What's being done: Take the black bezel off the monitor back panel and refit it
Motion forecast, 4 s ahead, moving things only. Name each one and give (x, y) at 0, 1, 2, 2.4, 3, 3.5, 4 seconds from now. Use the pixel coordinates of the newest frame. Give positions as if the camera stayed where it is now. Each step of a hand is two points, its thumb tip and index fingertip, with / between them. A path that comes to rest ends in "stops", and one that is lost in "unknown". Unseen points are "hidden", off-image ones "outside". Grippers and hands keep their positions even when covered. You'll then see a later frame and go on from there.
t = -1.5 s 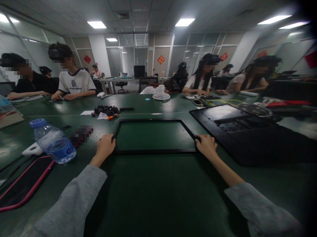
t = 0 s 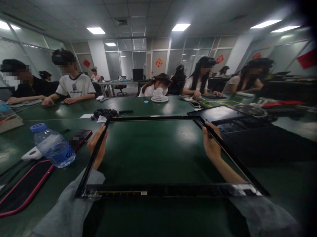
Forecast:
black rectangular monitor bezel: (161, 153) (162, 153) (186, 153) stops
left hand: (108, 134)/(106, 127) (110, 134)/(110, 127) (131, 170)/(134, 158) (131, 194)/(134, 179) (137, 193)/(140, 177) (139, 195)/(141, 180) (146, 193)/(148, 181)
right hand: (206, 129)/(205, 124) (205, 129)/(206, 125) (210, 131)/(214, 127) stops

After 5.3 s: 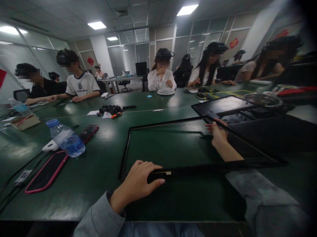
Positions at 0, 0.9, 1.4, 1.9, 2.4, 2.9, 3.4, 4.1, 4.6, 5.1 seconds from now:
left hand: (164, 182)/(162, 169) (164, 176)/(165, 173) (164, 176)/(165, 172) (154, 176)/(157, 172) (153, 174)/(157, 171) (157, 186)/(158, 172) (148, 186)/(148, 175) (145, 184)/(148, 177) (143, 185)/(146, 173) (141, 183)/(146, 176)

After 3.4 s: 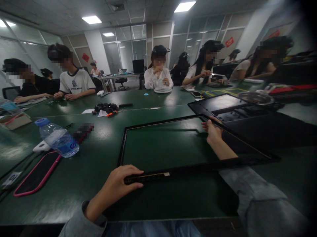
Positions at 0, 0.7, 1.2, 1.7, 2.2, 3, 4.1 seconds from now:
black rectangular monitor bezel: (182, 145) (182, 145) (182, 145) (181, 145) (181, 144) (168, 133) (153, 134)
left hand: (143, 185)/(144, 173) (141, 183)/(143, 175) (138, 184)/(142, 172) (136, 182)/(142, 175) (132, 182)/(141, 173) (108, 150)/(105, 142) (120, 135)/(120, 131)
right hand: (207, 120)/(210, 117) (208, 121)/(210, 117) (207, 119)/(210, 117) (208, 121)/(211, 117) (208, 120)/(211, 117) (208, 120)/(206, 119) (197, 128)/(199, 127)

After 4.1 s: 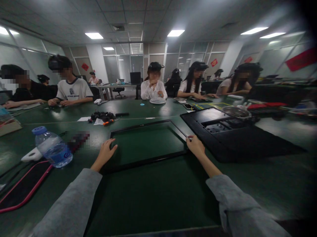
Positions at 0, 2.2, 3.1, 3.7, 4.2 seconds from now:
black rectangular monitor bezel: (148, 144) (138, 106) (145, 110) (149, 129) (148, 133)
black monitor back panel: (228, 130) (222, 135) (145, 133) stops
left hand: (116, 144)/(115, 140) (114, 143)/(114, 141) (115, 143)/(113, 141) (123, 152)/(120, 148) (124, 154)/(123, 150)
right hand: (188, 139)/(189, 138) (223, 155)/(257, 160) (184, 136)/(185, 129) (187, 134)/(188, 127) (186, 138)/(186, 131)

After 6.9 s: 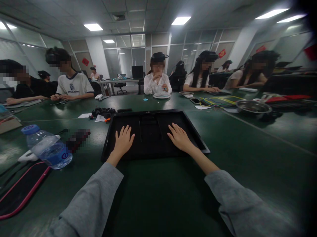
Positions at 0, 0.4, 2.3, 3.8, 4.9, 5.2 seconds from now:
black rectangular monitor bezel: (153, 133) (153, 133) hidden (154, 130) (155, 139) (155, 139)
black monitor back panel: (152, 134) (152, 134) hidden (256, 133) stops
left hand: (133, 135)/(132, 128) (126, 134)/(130, 133) (109, 138)/(111, 139) (109, 137)/(107, 133) (113, 143)/(111, 142) (113, 143)/(111, 143)

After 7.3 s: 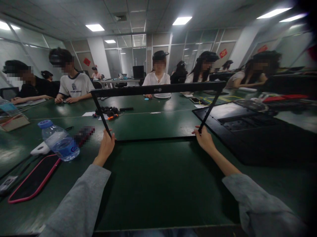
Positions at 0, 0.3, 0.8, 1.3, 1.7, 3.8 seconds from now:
black rectangular monitor bezel: (156, 114) (155, 114) (153, 128) (153, 132) (153, 134) (144, 102)
black monitor back panel: (249, 129) (249, 129) (249, 129) (249, 129) (249, 129) (190, 126)
left hand: (114, 134)/(111, 128) (113, 132)/(111, 128) (114, 136)/(114, 134) (115, 139)/(115, 137) (118, 138)/(118, 133) (119, 134)/(118, 134)
right hand: (195, 130)/(195, 127) (196, 130)/(197, 125) (194, 133)/(193, 131) (193, 134)/(192, 134) (193, 134)/(192, 133) (179, 145)/(200, 132)

